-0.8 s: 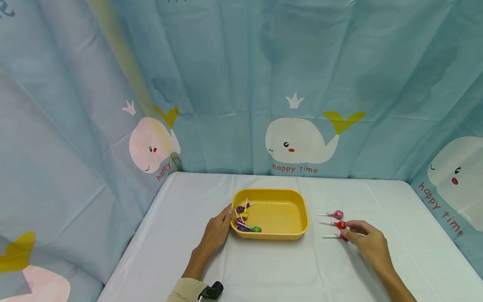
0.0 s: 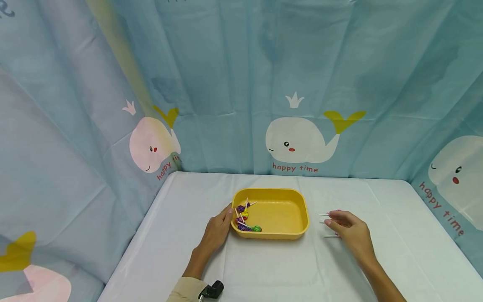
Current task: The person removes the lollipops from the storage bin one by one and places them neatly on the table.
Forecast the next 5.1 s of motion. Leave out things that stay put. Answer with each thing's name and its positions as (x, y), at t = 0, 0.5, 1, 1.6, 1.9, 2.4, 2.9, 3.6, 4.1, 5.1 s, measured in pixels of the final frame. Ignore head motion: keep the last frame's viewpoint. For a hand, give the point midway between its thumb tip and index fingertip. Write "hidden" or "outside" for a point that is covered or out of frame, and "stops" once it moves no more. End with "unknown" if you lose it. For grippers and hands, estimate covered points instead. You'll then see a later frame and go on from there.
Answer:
right hand: (324, 217) (309, 213) (295, 213) (275, 211) (267, 211) (256, 210) (250, 206) (242, 207) (241, 210) (240, 214)

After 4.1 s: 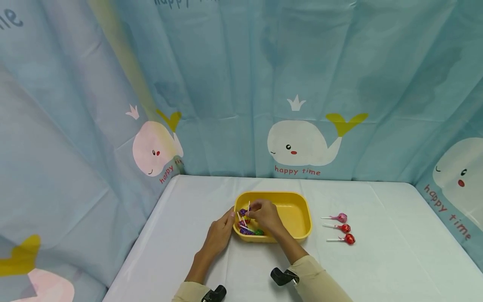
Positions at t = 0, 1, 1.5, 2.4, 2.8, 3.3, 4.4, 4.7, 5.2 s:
yellow lollipop: (248, 216) (248, 215) (248, 215) (256, 210) (264, 208) (277, 208) (310, 218) (320, 221) (338, 230)
right hand: (243, 214) (242, 217) (240, 220) (250, 212) (258, 209) (272, 210) (306, 217) (316, 221) (334, 230)

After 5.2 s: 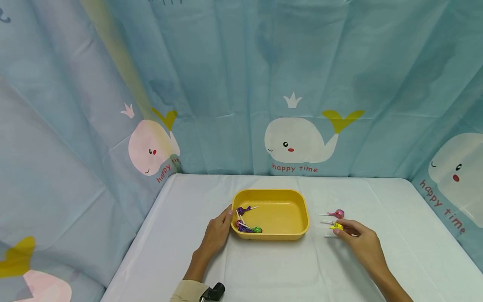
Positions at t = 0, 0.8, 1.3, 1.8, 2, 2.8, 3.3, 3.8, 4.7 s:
yellow lollipop: (335, 226) (345, 241) (348, 246) (347, 246) stops
right hand: (331, 227) (343, 242) (347, 246) (347, 245) (347, 245) (333, 229) (310, 224) (290, 219) (263, 213)

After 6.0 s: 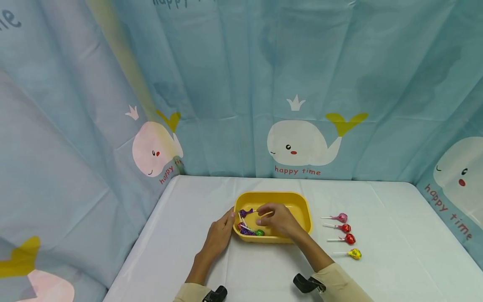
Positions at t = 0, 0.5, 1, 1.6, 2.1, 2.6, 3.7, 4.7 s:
green lollipop: (258, 232) (258, 232) (258, 232) (259, 224) (266, 217) (276, 217) (318, 226) (349, 248)
right hand: (252, 219) (250, 229) (253, 234) (254, 227) (261, 220) (272, 218) (314, 226) (346, 248)

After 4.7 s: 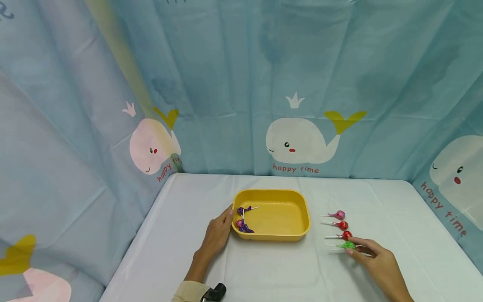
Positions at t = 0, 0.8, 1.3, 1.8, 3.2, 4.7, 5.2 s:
green lollipop: (346, 245) (353, 262) stops
right hand: (343, 245) (350, 264) (350, 264) (351, 260) (299, 229) (259, 215) (252, 214)

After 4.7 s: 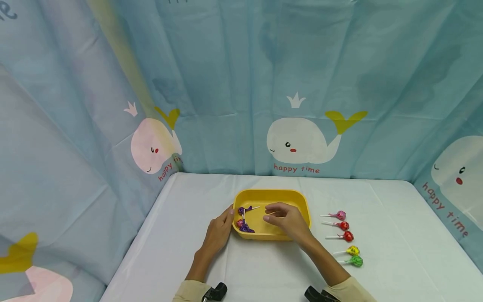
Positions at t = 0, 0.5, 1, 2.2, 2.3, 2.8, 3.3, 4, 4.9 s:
purple lollipop: (249, 229) (249, 229) (249, 229) (247, 228) (247, 228) (246, 230) (246, 230) (247, 230) (254, 218)
right hand: (260, 215) (253, 214) (247, 214) (246, 232) (246, 232) (246, 235) (244, 234) (244, 235) (250, 221)

